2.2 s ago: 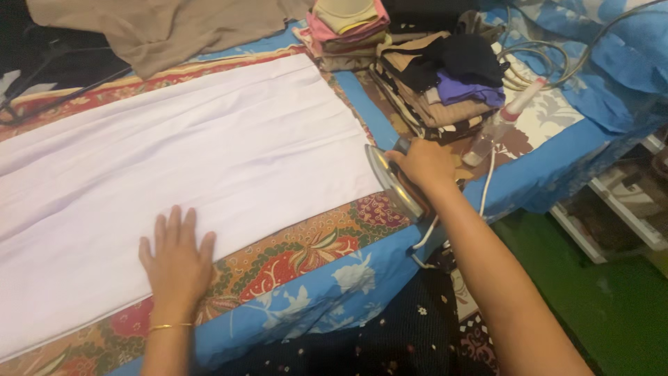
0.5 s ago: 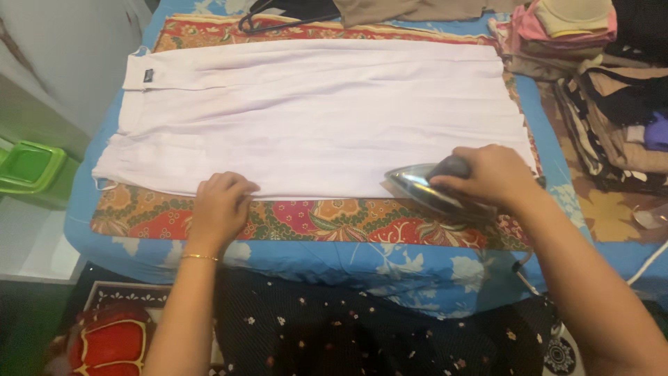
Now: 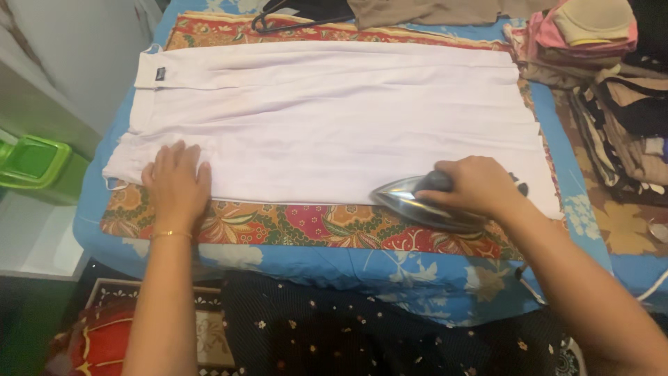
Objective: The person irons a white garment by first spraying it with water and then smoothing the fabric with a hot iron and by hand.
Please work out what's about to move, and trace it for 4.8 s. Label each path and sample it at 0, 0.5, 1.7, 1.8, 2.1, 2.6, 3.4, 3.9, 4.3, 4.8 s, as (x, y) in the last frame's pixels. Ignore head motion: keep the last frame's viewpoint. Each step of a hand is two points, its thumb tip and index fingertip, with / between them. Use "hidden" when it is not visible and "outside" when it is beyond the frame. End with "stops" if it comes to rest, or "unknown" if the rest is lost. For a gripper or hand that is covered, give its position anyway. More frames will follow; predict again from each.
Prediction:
metal clothes iron with dark handle: (433, 202) (405, 194) (438, 190) (424, 193) (402, 185) (429, 186) (431, 184) stops
left hand: (205, 167)/(196, 151) (191, 161)/(179, 141) (250, 157)/(241, 137) (312, 157)/(301, 130) (322, 156)/(313, 132) (321, 154)/(315, 129) (338, 138)/(333, 137) (370, 166)/(365, 142) stops
right hand: (421, 197)/(442, 185) (390, 193)/(413, 180) (424, 171)/(445, 166) (412, 164)/(433, 158) (397, 157)/(415, 154) (423, 160)/(442, 156) (428, 159)/(444, 158) (423, 155)/(442, 153) (419, 156)/(440, 151) (418, 154)/(439, 149)

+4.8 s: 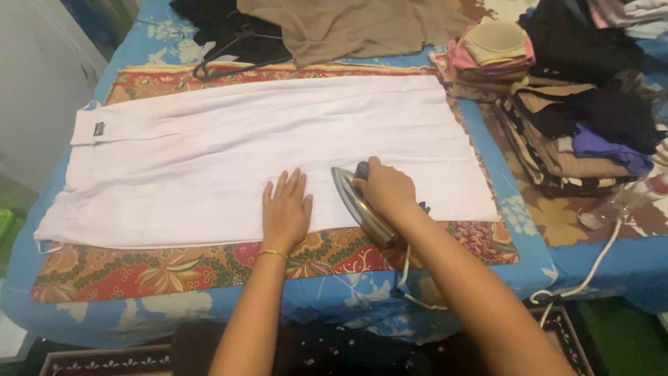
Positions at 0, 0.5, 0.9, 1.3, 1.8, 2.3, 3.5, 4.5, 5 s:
metal clothes iron with dark handle: (367, 204) (368, 210) (370, 211) (375, 209) (378, 209) (380, 207) (395, 206) (407, 203) (413, 204)
right hand: (354, 181)/(373, 173) (355, 185)/(372, 176) (355, 186)/(373, 178) (361, 189)/(378, 180) (364, 189)/(383, 179) (366, 185)/(384, 176) (382, 185)/(402, 175) (395, 181)/(415, 172) (401, 180)/(422, 173)

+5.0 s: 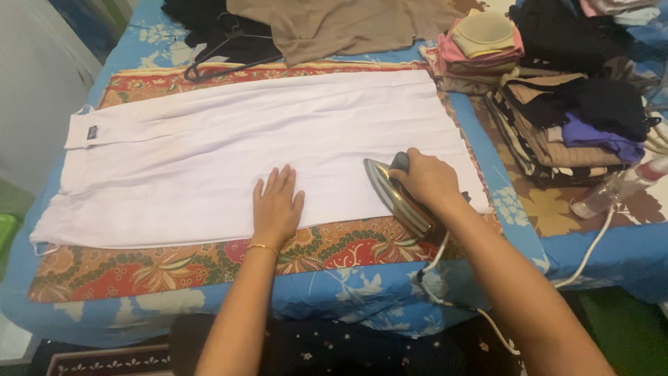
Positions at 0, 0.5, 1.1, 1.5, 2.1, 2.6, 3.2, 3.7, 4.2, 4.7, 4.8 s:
metal clothes iron with dark handle: (403, 196) (348, 214) (345, 207) (346, 206) (353, 210) (377, 206) (429, 202) (444, 207) (456, 193) (428, 195) (402, 194)
left hand: (300, 192)/(291, 169) (279, 204)/(270, 182) (279, 204)/(270, 181) (279, 203)/(270, 181) (278, 203)/(269, 181) (278, 203)/(269, 181) (279, 203)/(270, 181) (285, 192)/(278, 174) (289, 175)/(289, 174) (246, 178)/(241, 177) (235, 178)/(229, 176)
right hand: (390, 173)/(412, 165) (331, 194)/(351, 183) (331, 188)/(350, 179) (331, 185)/(347, 173) (338, 192)/(356, 180) (363, 189)/(381, 180) (417, 181)/(440, 172) (430, 199)/(446, 185) (440, 177)/(465, 170) (419, 186)/(443, 177) (391, 183)/(412, 174)

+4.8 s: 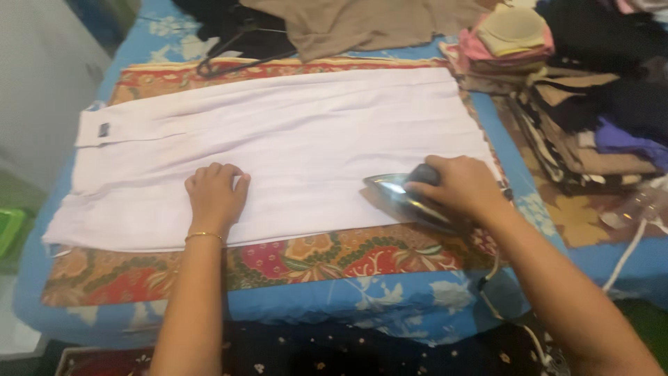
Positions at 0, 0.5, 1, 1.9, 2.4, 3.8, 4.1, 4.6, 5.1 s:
metal clothes iron with dark handle: (420, 198) (333, 199) (340, 201) (347, 198) (345, 210) (307, 208) (305, 207) (304, 204) (302, 202)
left hand: (245, 179)/(239, 177) (215, 182)/(212, 177) (209, 184)/(206, 179) (209, 180)/(206, 174) (276, 201)/(267, 176) (224, 206)/(216, 182) unknown
right hand: (409, 188)/(430, 178) (310, 181)/(338, 173) (316, 184)/(343, 177) (324, 179)/(353, 172) (321, 191)/(348, 185) (281, 188)/(307, 182) (279, 187)/(307, 179) (279, 184)/(305, 179) (276, 183)/(303, 177)

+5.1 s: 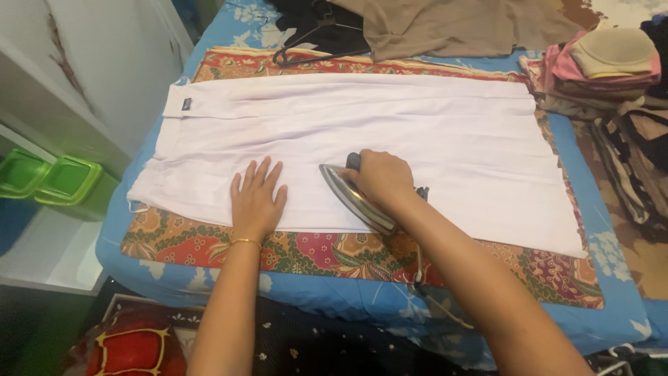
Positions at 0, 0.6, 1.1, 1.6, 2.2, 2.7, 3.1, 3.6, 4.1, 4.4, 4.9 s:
metal clothes iron with dark handle: (361, 196) (365, 201) (366, 200) (371, 197) (442, 213) (492, 225) (495, 221) (506, 215) (569, 222) (600, 225) (627, 226)
left hand: (284, 187)/(279, 164) (284, 188)/(279, 165) (284, 189)/(279, 165) (284, 189)/(279, 163) (285, 188)/(279, 164) (291, 188)/(286, 163) (373, 198)/(364, 170) stops
right hand: (340, 173)/(365, 172) (342, 178)/(370, 175) (347, 176)/(372, 173) (349, 179)/(375, 173) (422, 196)/(449, 193) (477, 202)/(501, 201) (477, 199)/(504, 200) (491, 195)/(518, 193) (554, 196)/(585, 196) (591, 197)/(624, 199) (637, 194)/(667, 198)

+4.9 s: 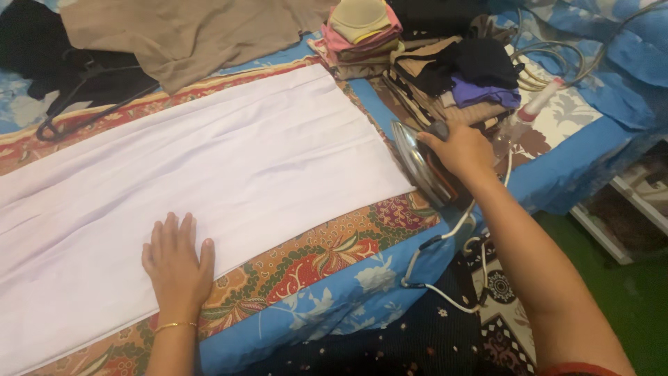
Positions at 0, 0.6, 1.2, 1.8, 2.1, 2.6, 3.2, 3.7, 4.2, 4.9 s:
metal clothes iron with dark handle: (427, 164) (474, 201) (483, 207) (480, 204) (480, 206) (455, 213) (340, 221) (230, 266) (217, 264) (174, 283)
white pleated skirt: (136, 216) (136, 216) (191, 193) (200, 191) (211, 187) (192, 194) stops
left hand: (209, 241)/(188, 216) (381, 197)/(382, 185) (408, 186)/(405, 180) (369, 157)/(361, 152) (397, 176)/(389, 176) (363, 187)/(360, 180) (147, 239)/(129, 226) (42, 298)/(22, 279) outside outside
right hand: (419, 137)/(441, 131) (481, 172)/(499, 173) (491, 184)/(502, 185) (483, 183)/(498, 182) (481, 185)/(499, 186) (453, 194)/(467, 190) (327, 212)/(346, 198) (204, 274)/(227, 245) (196, 272)/(215, 246) (145, 297)/(165, 267)

